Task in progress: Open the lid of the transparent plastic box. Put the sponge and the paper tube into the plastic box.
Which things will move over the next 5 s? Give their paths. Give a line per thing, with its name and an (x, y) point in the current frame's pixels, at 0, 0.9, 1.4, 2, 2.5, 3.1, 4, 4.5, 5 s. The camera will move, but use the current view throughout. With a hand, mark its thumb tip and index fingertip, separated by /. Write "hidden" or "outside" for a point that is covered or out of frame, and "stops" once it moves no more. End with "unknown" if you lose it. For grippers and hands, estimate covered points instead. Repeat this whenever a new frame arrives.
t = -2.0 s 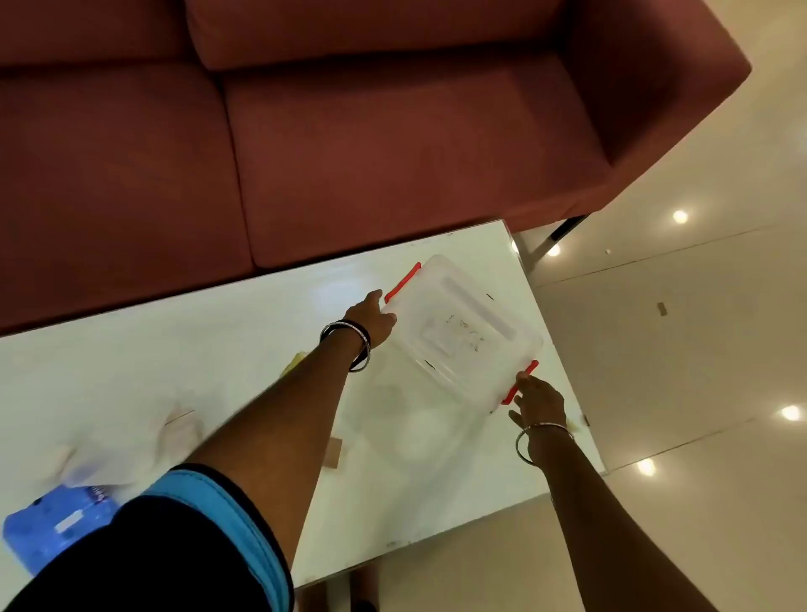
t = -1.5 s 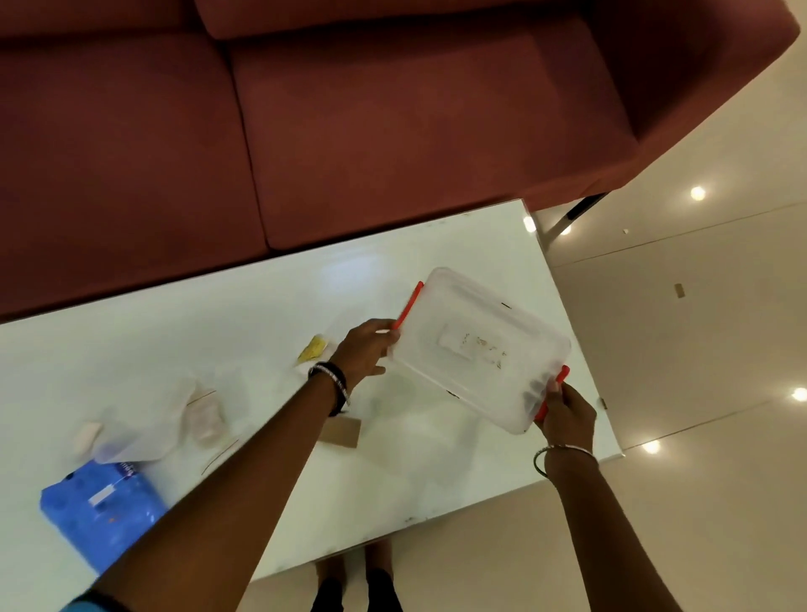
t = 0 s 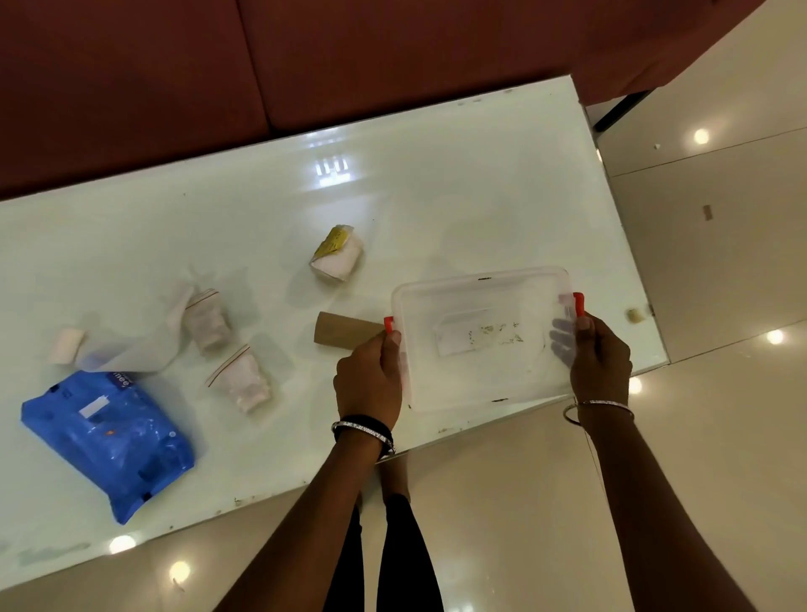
transparent plastic lid: (485, 338) (485, 340) (491, 340) (494, 340) (601, 236) (531, 188) (499, 196) stops
yellow and white sponge: (337, 252) (337, 252) (337, 252) (337, 252) (337, 252) (337, 252) (337, 252) (331, 252) (449, 282)
left hand: (389, 329)/(397, 345) (380, 346)/(391, 345) (385, 339)/(397, 342) (386, 342)/(394, 345) (384, 341)/(395, 344) (384, 344)/(394, 345) (349, 353)/(355, 360) (334, 357)/(339, 364) (344, 318)/(345, 348)
right hand: (586, 316)/(565, 313) (590, 306)/(584, 294) (411, 377)/(387, 323) (393, 384)/(392, 323) (640, 231)/(617, 162) (586, 217)/(610, 202) (427, 225)/(428, 214) (328, 278)/(342, 221) (455, 331)/(470, 262)

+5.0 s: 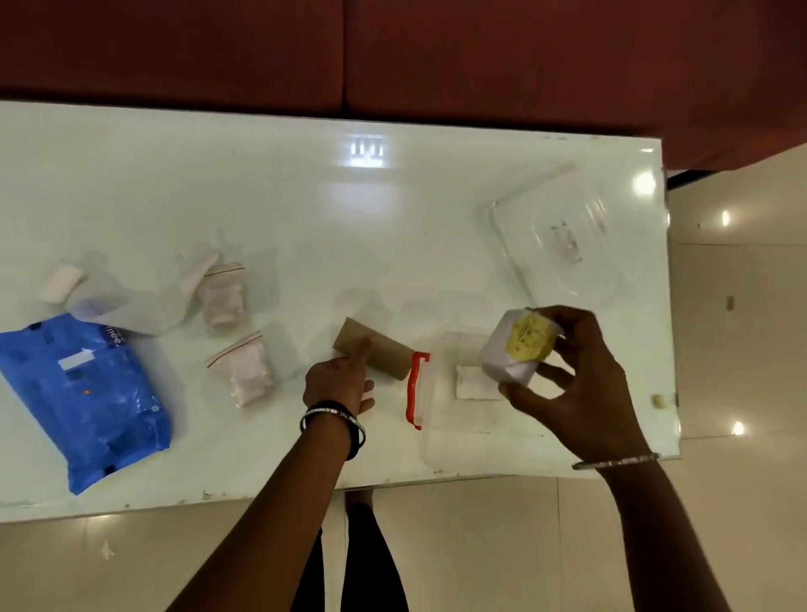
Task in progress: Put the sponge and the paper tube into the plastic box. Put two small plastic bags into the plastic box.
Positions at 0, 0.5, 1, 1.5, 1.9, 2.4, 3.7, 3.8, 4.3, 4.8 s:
transparent plastic box with red latches: (498, 404) (498, 404) (498, 404) (498, 404) (498, 404) (476, 395) (466, 389) stops
yellow and white sponge: (521, 344) (453, 372) (405, 360) stops
brown paper tube: (375, 348) (367, 348) (392, 399) (468, 418) (482, 419) (424, 412) stops
small zip plastic bag: (223, 297) (223, 297) (223, 297) (223, 297) (223, 297) (223, 297) (222, 289) (224, 288) (322, 353) (465, 370)
small zip plastic bag: (245, 370) (245, 370) (245, 370) (245, 370) (245, 370) (245, 370) (188, 398) (177, 398) (208, 384) (352, 388)
left hand: (372, 333)/(363, 363) (373, 319)/(348, 342) (419, 382)/(391, 370) (462, 399)/(450, 387) (433, 410)/(405, 389) (391, 408)/(381, 403) (203, 410)/(186, 415) (192, 414)/(176, 415) (207, 407)/(207, 387) (352, 407)/(341, 389)
right hand: (500, 389)/(536, 320) (452, 403)/(452, 342) (472, 403)/(484, 352) (459, 445)/(471, 395) (491, 438)/(482, 404) (435, 420)/(434, 391) (203, 300)/(249, 271) (208, 299)/(249, 277) (309, 357)/(344, 337) (459, 369)/(480, 365)

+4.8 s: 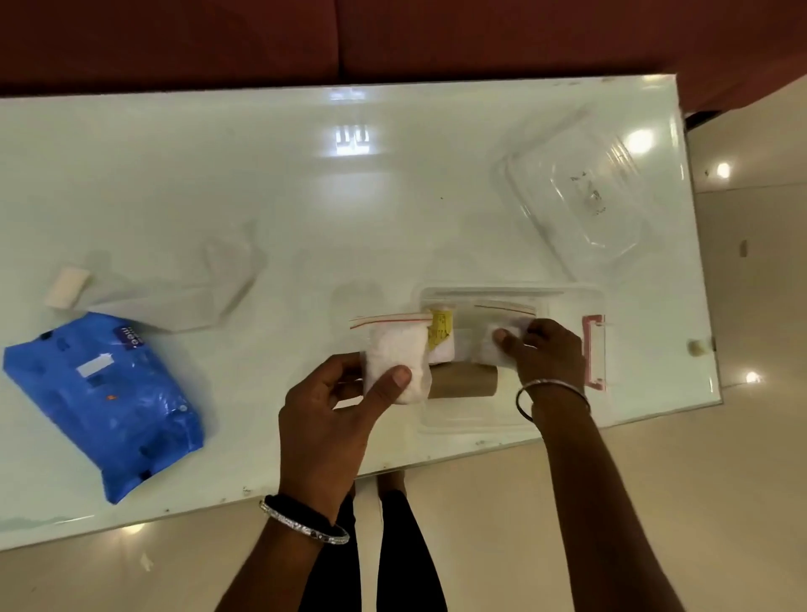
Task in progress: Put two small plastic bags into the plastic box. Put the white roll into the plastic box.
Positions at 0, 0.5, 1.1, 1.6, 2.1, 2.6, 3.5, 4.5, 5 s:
small zip plastic bag: (501, 333) (476, 328) stops
small zip plastic bag: (396, 357) (468, 360) (525, 324) (518, 324) stops
white gauze roll: (67, 288) (67, 288) (67, 288) (67, 288) (67, 288) (68, 286) (11, 207) hidden hidden
left hand: (402, 374)/(383, 360) (484, 373)/(455, 355) (423, 347)/(423, 338) (332, 352)/(338, 340) (18, 336)/(29, 325) (67, 285)/(49, 292) (4, 245)/outside unknown
right hand: (493, 334)/(514, 328) (505, 314)/(509, 313) (527, 326)/(536, 308) (522, 305)/(518, 287) (171, 303)/(151, 300) (108, 248)/(95, 250) outside unknown

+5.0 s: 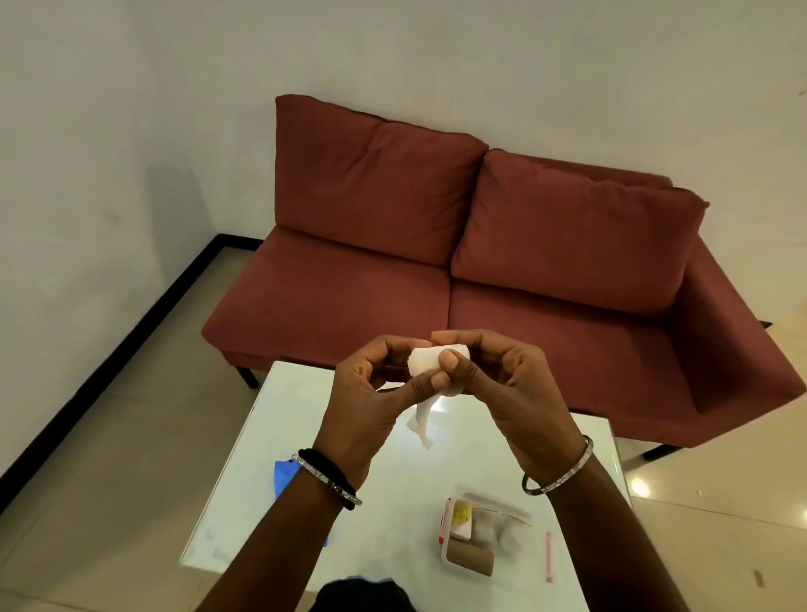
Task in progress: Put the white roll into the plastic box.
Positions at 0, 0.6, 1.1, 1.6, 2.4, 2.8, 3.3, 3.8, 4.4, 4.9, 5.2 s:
white gauze roll: (438, 360) (432, 354) (428, 354) (422, 359) (404, 367) (392, 373) (404, 385) (404, 384) (409, 396) (407, 431) (434, 477)
left hand: (444, 378)/(428, 352) (418, 348)/(425, 341) (418, 363)/(418, 342) (414, 367)/(414, 344) (396, 375)/(402, 352) (383, 376)/(387, 363) (392, 382)/(404, 379) (400, 389)/(405, 372) (404, 382)/(409, 389) (407, 451)/(410, 414) (430, 481)/(425, 456)
right hand: (450, 356)/(438, 338) (444, 364)/(434, 341) (443, 368)/(434, 344) (439, 363)/(427, 340) (426, 359)/(411, 354) (412, 391)/(397, 358) (410, 395)/(410, 372) (433, 369)/(419, 363) (415, 409)/(423, 374) (418, 429)/(412, 416) (428, 494)/(428, 473)

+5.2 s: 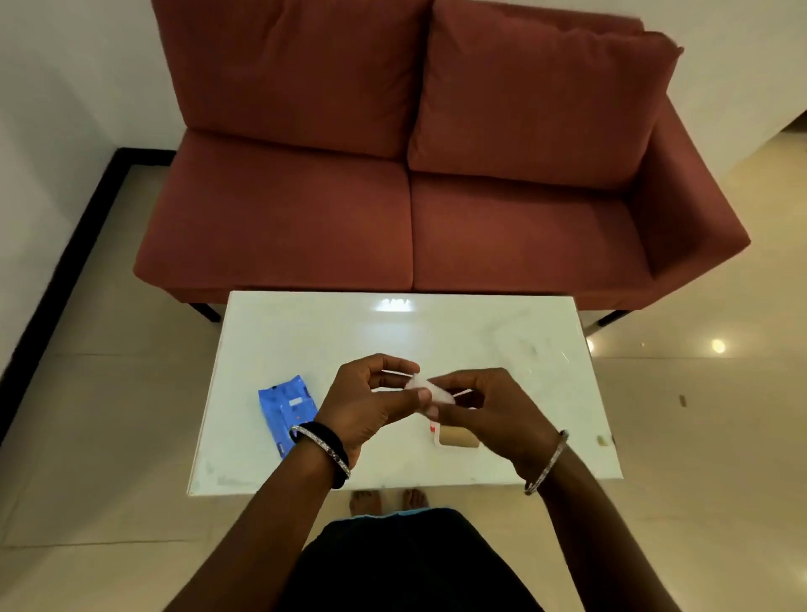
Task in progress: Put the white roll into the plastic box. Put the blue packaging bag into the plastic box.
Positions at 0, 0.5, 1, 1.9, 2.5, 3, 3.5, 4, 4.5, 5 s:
white gauze roll: (430, 392) (503, 433) (490, 432) hidden hidden hidden hidden hidden hidden hidden
blue wet wipes pack: (289, 411) (289, 411) (289, 411) (289, 411) (290, 417) (286, 411) (339, 412) (384, 389) (438, 409) (482, 414)
left hand: (426, 397)/(417, 373) (433, 419)/(435, 413) (443, 426)/(438, 416) (335, 439)/(333, 435) (302, 442)/(300, 448) (287, 429)/(281, 436) (335, 415)/(337, 421) (333, 401)/(343, 397) (409, 420)/(407, 410) (446, 407)/(446, 405)
right hand: (426, 410)/(422, 388) (497, 444)/(505, 440) (485, 434)/(492, 441) (415, 405)/(413, 403) (287, 398)/(292, 373) (303, 381)/(308, 385) (354, 389)/(352, 395) (413, 392)/(414, 378) (474, 416)/(468, 405) (511, 422)/(509, 417)

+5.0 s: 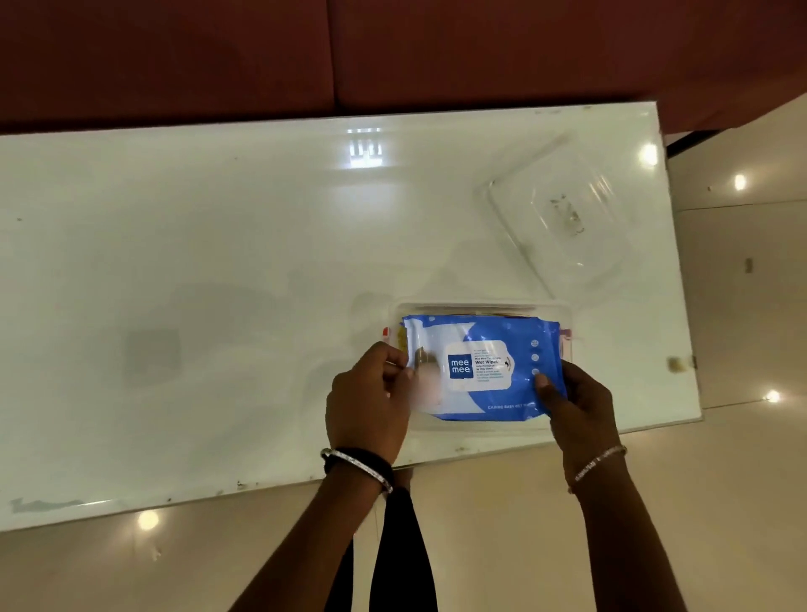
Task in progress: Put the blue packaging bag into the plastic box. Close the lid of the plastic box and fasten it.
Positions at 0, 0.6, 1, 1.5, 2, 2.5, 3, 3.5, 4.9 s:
transparent plastic lid: (562, 217) (562, 217) (562, 217) (562, 217) (562, 225) (562, 253) (500, 366) (491, 366) (483, 365)
left hand: (405, 365)/(406, 361) (444, 395)/(444, 341) (445, 397)/(441, 335) (494, 207)/(503, 202) (515, 171)/(504, 144) (444, 174)/(459, 193) (401, 370)/(386, 320) (403, 363)/(379, 321) (395, 361)/(377, 351)
right hand: (536, 374)/(532, 361) (515, 378)/(539, 347) (485, 391)/(506, 338) (610, 280)/(606, 273) (602, 283)/(614, 280) (643, 281)/(664, 264) (605, 350)/(610, 315) (575, 359)/(593, 335) (561, 355)/(559, 335)

